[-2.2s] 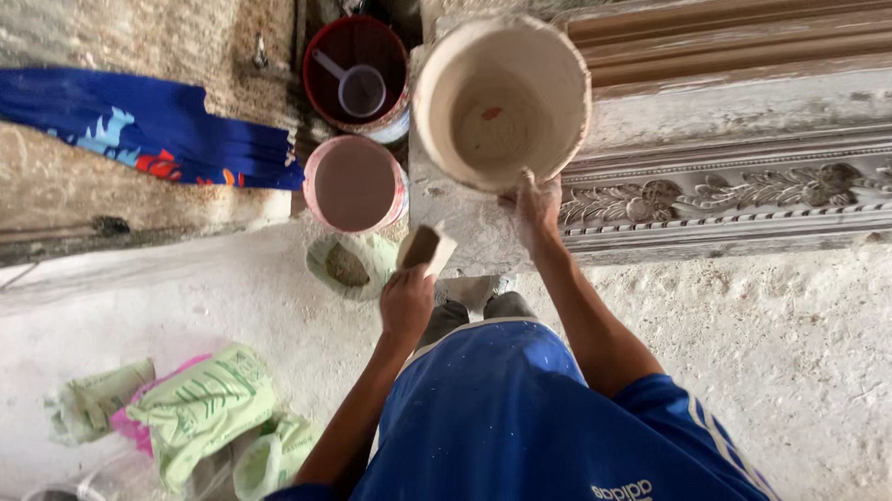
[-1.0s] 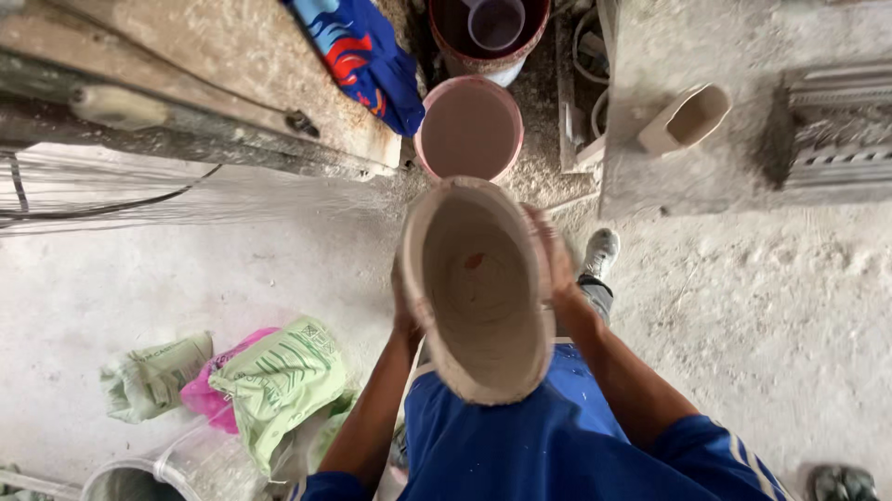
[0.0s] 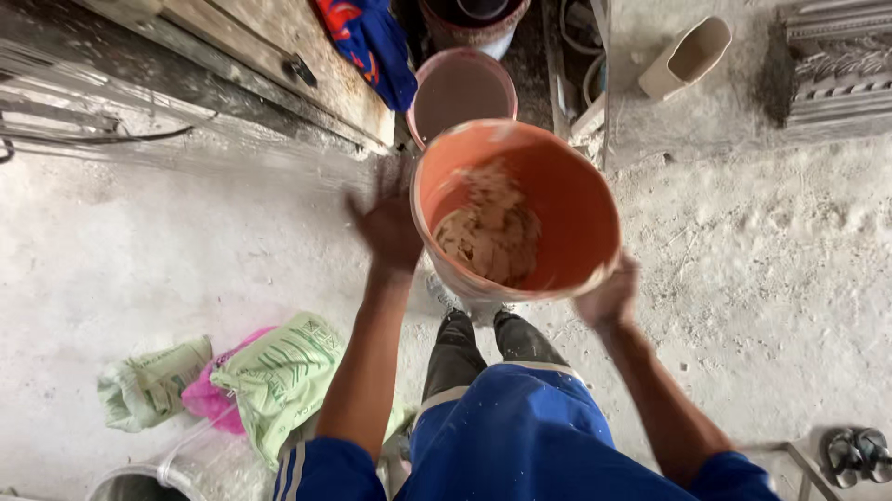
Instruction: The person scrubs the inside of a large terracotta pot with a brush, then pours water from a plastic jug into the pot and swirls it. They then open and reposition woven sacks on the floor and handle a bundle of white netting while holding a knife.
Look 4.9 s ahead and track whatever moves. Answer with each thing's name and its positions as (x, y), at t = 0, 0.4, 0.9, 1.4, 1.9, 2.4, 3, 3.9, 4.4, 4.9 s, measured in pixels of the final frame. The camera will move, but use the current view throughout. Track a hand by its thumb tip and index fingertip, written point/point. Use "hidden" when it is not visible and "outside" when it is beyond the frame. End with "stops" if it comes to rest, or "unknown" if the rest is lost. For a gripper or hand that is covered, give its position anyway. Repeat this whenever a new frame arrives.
orange plaster-crusted bucket: (513, 213) (549, 192) (545, 195) (528, 266) (457, 303) (472, 292) (444, 153) (492, 144) outside outside
small cream plastic scoop container: (684, 58) (684, 58) (684, 58) (684, 58) (684, 58) (684, 58) (684, 58) (684, 58) (684, 58) (654, 71)
left hand: (352, 202)/(391, 168) (373, 169)/(408, 133) (340, 213)/(362, 158) (455, 246)/(456, 215) (393, 275)/(402, 246) (433, 252)/(431, 278) (372, 171)/(388, 154) (466, 251)/(470, 229) (567, 153)/(548, 118) (626, 85)/(602, 70)
right hand: (612, 215)/(573, 206) (622, 227)/(584, 212) (660, 210)/(615, 186) (611, 214)/(573, 198) (506, 286)/(469, 300) (529, 289)/(496, 307) (465, 200)/(524, 127) (544, 231)/(566, 202) outside outside

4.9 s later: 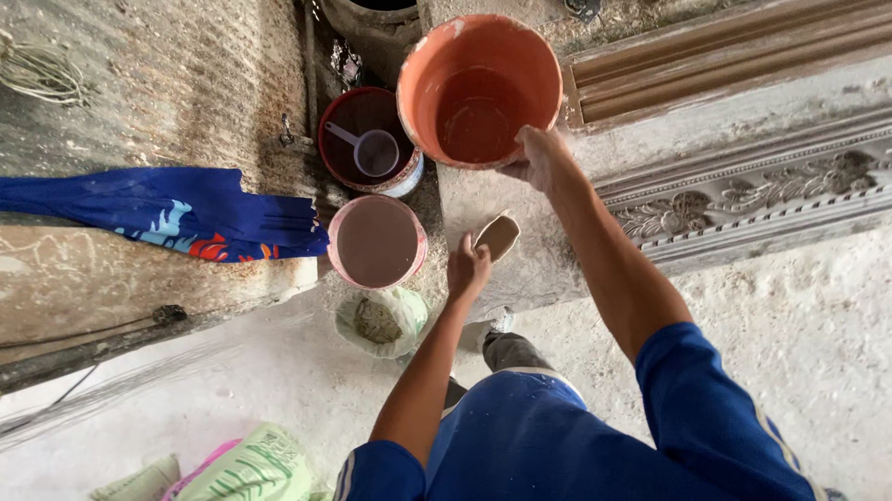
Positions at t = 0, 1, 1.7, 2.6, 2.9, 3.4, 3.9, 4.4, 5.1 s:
orange plaster-crusted bucket: (481, 92) hidden hidden hidden hidden hidden hidden hidden (445, 197)
small cream plastic scoop container: (495, 239) (336, 416) (380, 340) (362, 337) (370, 338) (373, 343) (376, 354) (404, 338) (371, 390)
left hand: (485, 241)/(470, 225) (331, 434)/(349, 379) (383, 325)/(379, 326) (366, 325)/(376, 325) (360, 326)/(379, 329) (368, 330)/(377, 333) (362, 330)/(374, 337) (338, 338)/(330, 333) (363, 369)/(376, 372)
right hand: (511, 131)/(508, 131) (349, 428)/(353, 383) (391, 323)/(401, 340) (391, 345)/(415, 325) (380, 327)/(389, 316) (390, 326)/(408, 310) (388, 348)/(383, 357) (422, 317)/(434, 320) (397, 365)/(401, 353)

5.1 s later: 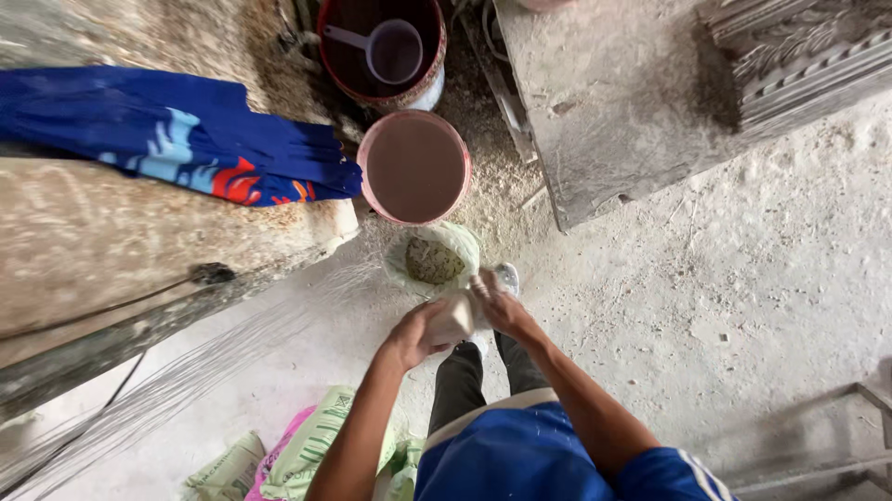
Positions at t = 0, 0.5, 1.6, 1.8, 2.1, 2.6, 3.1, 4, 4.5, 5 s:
orange plaster-crusted bucket: (546, 4) (546, 4) outside outside outside (545, 107) (594, 26) outside outside outside
small cream plastic scoop container: (453, 319) (452, 318) outside outside outside stops
small dark scrubbing brush: hidden hidden hidden hidden hidden hidden hidden outside (521, 166) (506, 181)
left hand: (436, 299)/(448, 302) (436, 283)/(442, 276) (516, 106)/(494, 109) (534, 172)/(507, 162) (545, 176)/(532, 169) (494, 243)/(503, 240) (664, 173)/(669, 190) (534, 157)/(506, 179) (560, 49)/(533, 71) (550, 38)/(512, 56)
right hand: (476, 286)/(474, 275) (470, 299)/(465, 299) outside outside outside outside outside outside (532, 180)/(510, 166) (530, 182)/(511, 182)

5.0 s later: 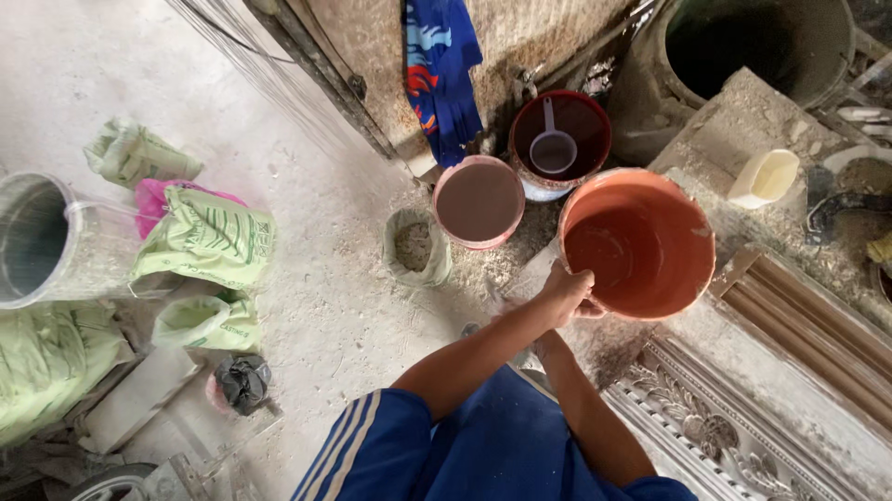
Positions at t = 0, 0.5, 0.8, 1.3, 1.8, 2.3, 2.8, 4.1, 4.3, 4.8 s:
orange plaster-crusted bucket: (637, 244) (598, 261) (556, 310) (543, 327) (549, 333) (552, 334) (548, 330) (549, 303) (536, 314) (541, 318)
small dark scrubbing brush: (495, 292) (525, 303) (546, 311) (536, 312) (546, 304) (566, 333) (542, 323) (526, 299) (514, 291) (536, 291)
left hand: (596, 278)/(578, 260) (540, 269)/(539, 265) (507, 285)/(523, 255) (492, 323)/(530, 292) (487, 320)/(525, 290) (490, 341)/(526, 310) (488, 343)/(510, 301) (485, 315)/(496, 266) (473, 309)/(497, 259) (480, 294)/(476, 280)
right hand: (501, 308)/(496, 296) (587, 419)/(591, 414) (543, 347)/(556, 330) (519, 318)/(526, 311) (531, 319)/(536, 319) (550, 334)/(562, 328) (532, 326)/(541, 321) (524, 303)/(535, 296) (509, 298)/(505, 289) (529, 298)/(537, 299)

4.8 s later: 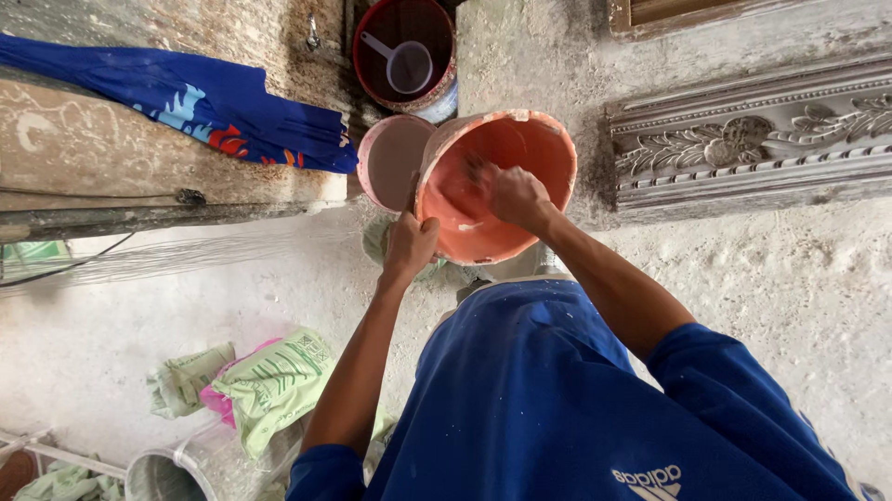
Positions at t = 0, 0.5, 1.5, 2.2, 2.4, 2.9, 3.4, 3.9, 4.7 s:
orange plaster-crusted bucket: (495, 185) (507, 182) (513, 174) (489, 183) (487, 184) (492, 173) (483, 181) (483, 176) (489, 175)
small dark scrubbing brush: (478, 170) (478, 156) (493, 198) (489, 232) (517, 200) (469, 222) (504, 163) (467, 225) (521, 182)
left hand: (429, 219)/(421, 213) (440, 214)/(426, 214) (457, 229)/(440, 188) (467, 236)/(428, 206) (465, 235)/(427, 207) (457, 219)/(448, 211) (463, 220)/(421, 201) (464, 232)/(422, 204) (477, 218)/(429, 186)
right hand: (478, 181)/(487, 175) (483, 180)/(486, 162) (501, 212)/(501, 195) (504, 250)/(500, 238) (523, 231)/(527, 219) (490, 237)/(496, 232) (514, 199)/(515, 167) (476, 247)/(466, 232) (526, 210)/(523, 180)

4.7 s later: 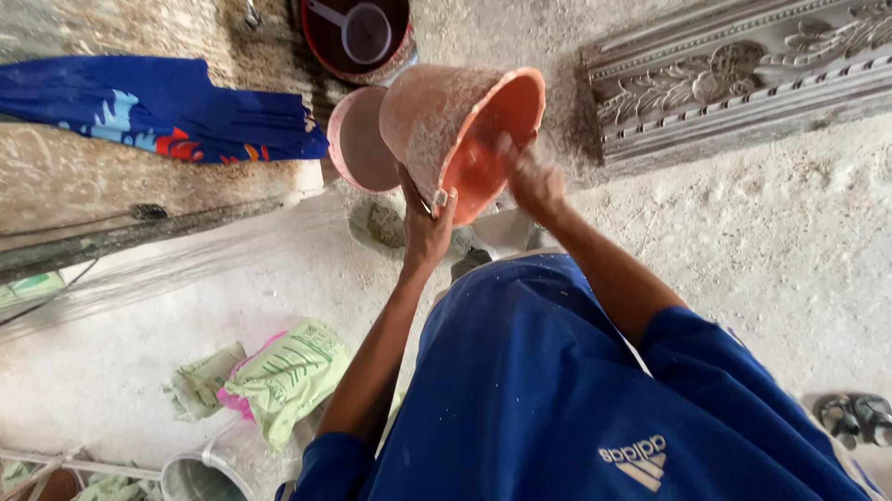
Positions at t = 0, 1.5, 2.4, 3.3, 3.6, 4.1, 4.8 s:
orange plaster-crusted bucket: (461, 139) (470, 121) (456, 139) (452, 145) (449, 145) (446, 133) (436, 153)
small dark scrubbing brush: (499, 142) (520, 143) (471, 201) (491, 166) (490, 155) (437, 194) (445, 205)
left hand: (455, 188)/(399, 160) (453, 174)/(419, 159) (455, 202)/(410, 184) (439, 201)/(433, 191) (448, 202)/(407, 187) (440, 201)/(416, 181) (420, 205)/(384, 190)
right hand: (508, 171)/(501, 139) (505, 194)/(499, 186) (484, 215)/(481, 213) (493, 199)/(479, 181) (489, 188)/(484, 171) (463, 214)/(448, 205) (467, 227)/(449, 207)

